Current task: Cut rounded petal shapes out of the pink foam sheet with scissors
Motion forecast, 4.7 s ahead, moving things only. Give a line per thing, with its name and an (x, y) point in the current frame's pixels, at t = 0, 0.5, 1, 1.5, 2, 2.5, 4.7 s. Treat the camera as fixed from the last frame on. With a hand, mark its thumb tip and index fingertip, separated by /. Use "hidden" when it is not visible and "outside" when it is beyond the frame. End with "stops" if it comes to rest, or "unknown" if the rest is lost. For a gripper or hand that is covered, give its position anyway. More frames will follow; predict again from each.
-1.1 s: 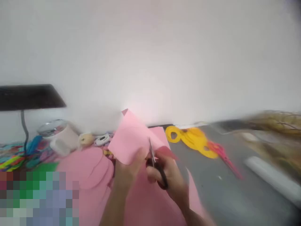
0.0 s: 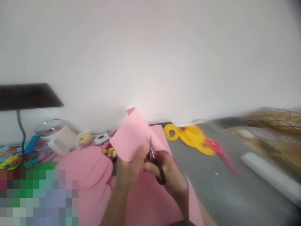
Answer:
pink foam sheet: (137, 135) (137, 135) (136, 136) (134, 133) (133, 132) (131, 131) (147, 128)
left hand: (145, 145)/(142, 150) (143, 145)/(138, 143) (141, 145)/(139, 149) (135, 140)/(132, 134) (133, 140)/(133, 136) (134, 141)/(134, 139) (139, 144)/(137, 141)
right hand: (140, 165)/(153, 167) (145, 170)/(152, 169) (146, 170)/(150, 167) (139, 170)/(145, 168) (138, 170)/(143, 165) (138, 171)/(142, 161) (142, 168)/(148, 169)

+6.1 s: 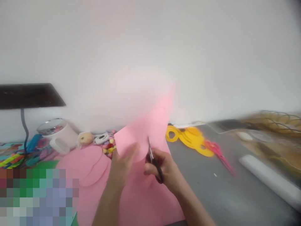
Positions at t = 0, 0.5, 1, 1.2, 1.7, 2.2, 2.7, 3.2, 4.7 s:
pink foam sheet: (146, 129) (146, 129) (146, 130) (146, 130) (145, 130) (144, 133) (147, 131) (147, 132) (151, 133)
left hand: (139, 143)/(135, 140) (138, 140)/(136, 143) (138, 140)/(136, 141) (138, 140)/(136, 142) (137, 140)/(135, 143) (136, 142)/(134, 149) (136, 142)/(134, 150) (136, 141)/(134, 152) (141, 145)/(138, 152)

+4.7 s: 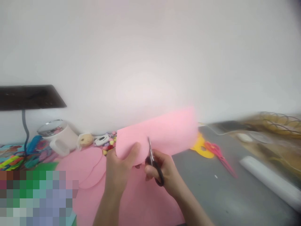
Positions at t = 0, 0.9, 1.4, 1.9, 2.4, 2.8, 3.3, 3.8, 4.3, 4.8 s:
left hand: (141, 146)/(138, 153) (141, 146)/(138, 158) (139, 144)/(136, 155) (145, 147)/(142, 156) (145, 147)/(141, 159) (143, 146)/(142, 166) (144, 146)/(141, 166) (144, 148)/(141, 159) (147, 147)/(141, 156) (148, 146)/(144, 157)
right hand: (141, 168)/(144, 164) (141, 172)/(146, 165) (141, 171)/(145, 165) (143, 169)/(148, 166) (143, 171)/(148, 167) (144, 170)/(145, 165) (142, 170)/(146, 164) (140, 170)/(147, 166) (144, 171)/(148, 161) (147, 168)/(150, 160)

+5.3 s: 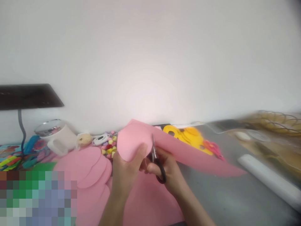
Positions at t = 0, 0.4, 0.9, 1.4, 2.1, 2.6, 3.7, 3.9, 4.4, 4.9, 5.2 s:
pink foam sheet: (146, 136) (145, 136) (143, 135) (143, 137) (142, 137) (141, 137) (142, 140) (142, 140) (141, 141) (140, 139) (139, 138)
left hand: (146, 146)/(143, 162) (145, 146)/(143, 158) (142, 144)/(140, 166) (145, 146)/(140, 161) (144, 146)/(139, 165) (144, 146)/(138, 165) (144, 148)/(141, 163) (143, 149)/(140, 163) (142, 149)/(137, 165) (140, 148)/(135, 166) (138, 144)/(133, 165)
right hand: (144, 168)/(147, 161) (142, 167)/(148, 163) (139, 166)/(145, 164) (140, 170)/(147, 161) (141, 168)/(148, 163) (141, 168)/(148, 163) (141, 168)/(147, 161) (142, 169)/(147, 159) (141, 170)/(149, 161) (141, 168)/(146, 158) (138, 167)/(146, 162)

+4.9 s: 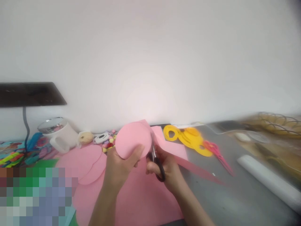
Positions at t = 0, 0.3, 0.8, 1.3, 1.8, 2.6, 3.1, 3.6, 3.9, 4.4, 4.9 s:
left hand: (141, 146)/(136, 163) (139, 142)/(134, 162) (142, 146)/(137, 161) (141, 145)/(136, 164) (140, 143)/(134, 163) (145, 146)/(142, 164) (144, 146)/(140, 164) (142, 147)/(137, 168) (142, 148)/(136, 169) (142, 147)/(137, 169) (140, 146)/(134, 167)
right hand: (141, 165)/(147, 156) (139, 164)/(147, 159) (140, 166)/(150, 162) (139, 165)/(146, 159) (139, 164)/(146, 161) (140, 166)/(148, 164) (139, 167)/(148, 165) (137, 166)/(147, 166) (139, 163)/(151, 168) (139, 165)/(148, 165) (141, 165)/(147, 162)

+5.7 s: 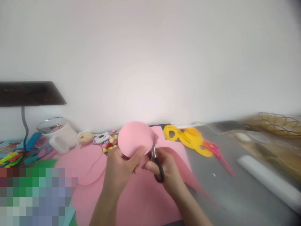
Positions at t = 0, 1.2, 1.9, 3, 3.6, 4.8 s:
left hand: (143, 148)/(136, 169) (141, 143)/(134, 160) (144, 148)/(136, 170) (143, 149)/(135, 170) (142, 149)/(134, 169) (140, 144)/(134, 163)
right hand: (139, 164)/(151, 163) (144, 165)/(146, 157) (139, 166)/(148, 163) (140, 165)/(151, 162) (140, 165)/(150, 162) (145, 165)/(146, 159)

